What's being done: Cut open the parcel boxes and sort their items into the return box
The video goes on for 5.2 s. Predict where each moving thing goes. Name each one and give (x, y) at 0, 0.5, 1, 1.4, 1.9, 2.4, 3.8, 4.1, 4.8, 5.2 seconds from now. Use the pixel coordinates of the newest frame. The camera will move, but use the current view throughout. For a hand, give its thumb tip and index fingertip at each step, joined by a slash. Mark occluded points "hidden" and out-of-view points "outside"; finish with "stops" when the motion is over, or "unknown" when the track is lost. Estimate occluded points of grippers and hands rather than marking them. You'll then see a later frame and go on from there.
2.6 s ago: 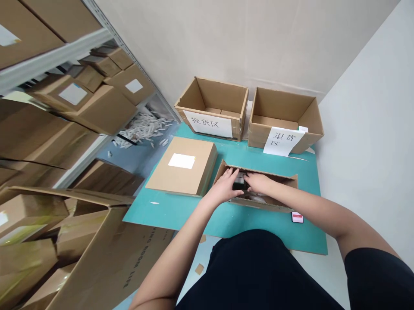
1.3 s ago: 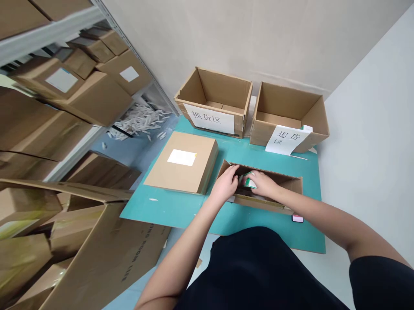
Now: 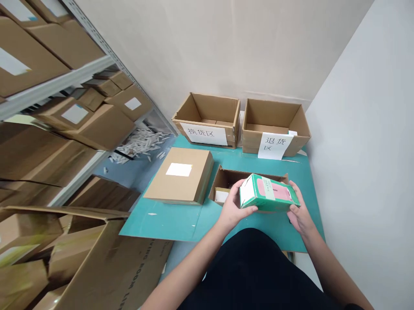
green product box: (269, 193) (270, 199) (265, 212) (264, 216) (268, 217) (255, 219) (254, 193) (252, 193) (252, 206) (255, 206)
black and yellow utility knife: hidden hidden hidden hidden hidden hidden (279, 196) (279, 196) (277, 196) (284, 207)
long narrow open cardboard parcel box: (246, 184) (246, 184) (246, 184) (246, 184) (246, 184) (246, 184) (251, 170) (250, 169) (252, 172) (252, 172)
left hand: (257, 208)/(248, 180) (256, 212)/(247, 184) (247, 233)/(245, 202) (247, 238)/(246, 207) (252, 236)/(248, 202) (257, 238)/(253, 205) (253, 207)/(251, 185) (253, 202)/(250, 183) (255, 218)/(250, 200) (255, 218)/(251, 199)
right hand: (291, 203)/(289, 180) (291, 212)/(295, 187) (284, 232)/(289, 196) (288, 241)/(291, 195) (268, 236)/(277, 203) (256, 239)/(261, 202) unknown

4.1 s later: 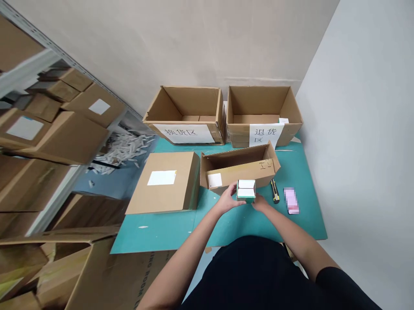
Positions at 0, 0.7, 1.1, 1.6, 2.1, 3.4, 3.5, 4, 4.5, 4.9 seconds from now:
green product box: (246, 191) (248, 206) (251, 205) (250, 205) (250, 204) (250, 208) stops
black and yellow utility knife: (275, 191) (274, 190) (281, 201) (281, 214) (278, 214) (260, 210) (260, 210) (258, 210) (259, 210) (263, 210)
left hand: (247, 203)/(243, 182) (251, 218)/(245, 199) (252, 217)/(246, 198) (252, 217)/(247, 197) (249, 215)/(246, 197) (250, 218)/(247, 199) stops
right hand: (247, 195)/(248, 189) (271, 196)/(275, 190) (276, 202)/(280, 202) (278, 217)/(279, 212) (276, 217)/(275, 211) (264, 214)/(255, 206) (264, 214)/(255, 206) (264, 213)/(256, 207) (266, 213)/(258, 206) (270, 212)/(262, 206)

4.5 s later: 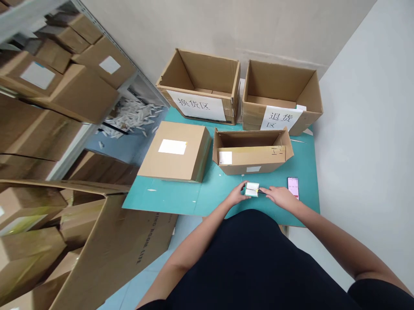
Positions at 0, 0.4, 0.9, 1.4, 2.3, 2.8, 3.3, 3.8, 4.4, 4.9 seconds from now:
black and yellow utility knife: (263, 191) (267, 193) (272, 194) (266, 193) (278, 196) (280, 192) (276, 185) stops
left hand: (250, 199)/(249, 182) (251, 199)/(250, 182) (251, 199)/(251, 183) (251, 199)/(250, 182) (250, 199)/(249, 183) (250, 199)/(249, 182) (249, 201)/(248, 182) (248, 199)/(247, 182) (249, 197)/(253, 193) (249, 197)/(252, 193)
right hand: (267, 196)/(260, 189) (272, 196)/(264, 190) (277, 198)/(269, 191) (270, 197)/(263, 190) (283, 200)/(276, 192) (278, 193)/(281, 188) (274, 188)/(278, 187) (272, 186)/(274, 180) (253, 192)/(250, 184) (254, 190)/(250, 183)

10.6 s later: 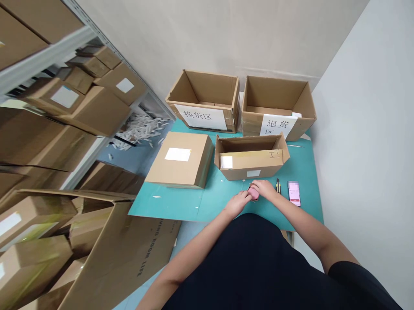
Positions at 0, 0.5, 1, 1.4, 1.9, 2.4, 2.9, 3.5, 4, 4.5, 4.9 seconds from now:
pink bottle: (254, 193) (254, 193) hidden hidden hidden hidden (255, 197) (262, 179) (266, 177) stops
left hand: (245, 201)/(252, 201) (248, 200)/(253, 193) (245, 200)/(249, 194) (246, 199)/(250, 194) (248, 200)/(251, 193) (254, 207)/(248, 182) (252, 208)/(253, 189) (252, 199)/(251, 182) unknown
right hand: (252, 186)/(251, 188) (253, 187)/(251, 183) (251, 193)/(250, 191) (252, 194)/(251, 192) (254, 193)/(251, 190) (253, 202)/(251, 192) (259, 201)/(252, 190) (269, 186)/(260, 165) (275, 177)/(273, 155) (278, 174)/(276, 153) (279, 174)/(277, 155)

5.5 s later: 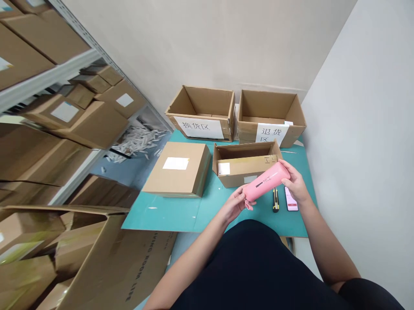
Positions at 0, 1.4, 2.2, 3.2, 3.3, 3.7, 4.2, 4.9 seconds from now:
pink bottle: (266, 182) (264, 191) (260, 188) (260, 191) (261, 190) (261, 189) (257, 189) (253, 189)
left hand: (246, 194)/(253, 186) (243, 201)/(262, 193) (250, 198)/(256, 191) (248, 195)/(261, 199) (248, 199)/(259, 196) (254, 214)/(254, 190) (248, 205)/(254, 194) (245, 202)/(244, 187)
right hand: (281, 178)/(278, 160) (274, 169)/(272, 164) (273, 170)/(269, 163) (272, 171)/(266, 165) (273, 171)/(269, 165) (274, 171)/(272, 165) (275, 173)/(269, 166) (264, 175)/(265, 167)

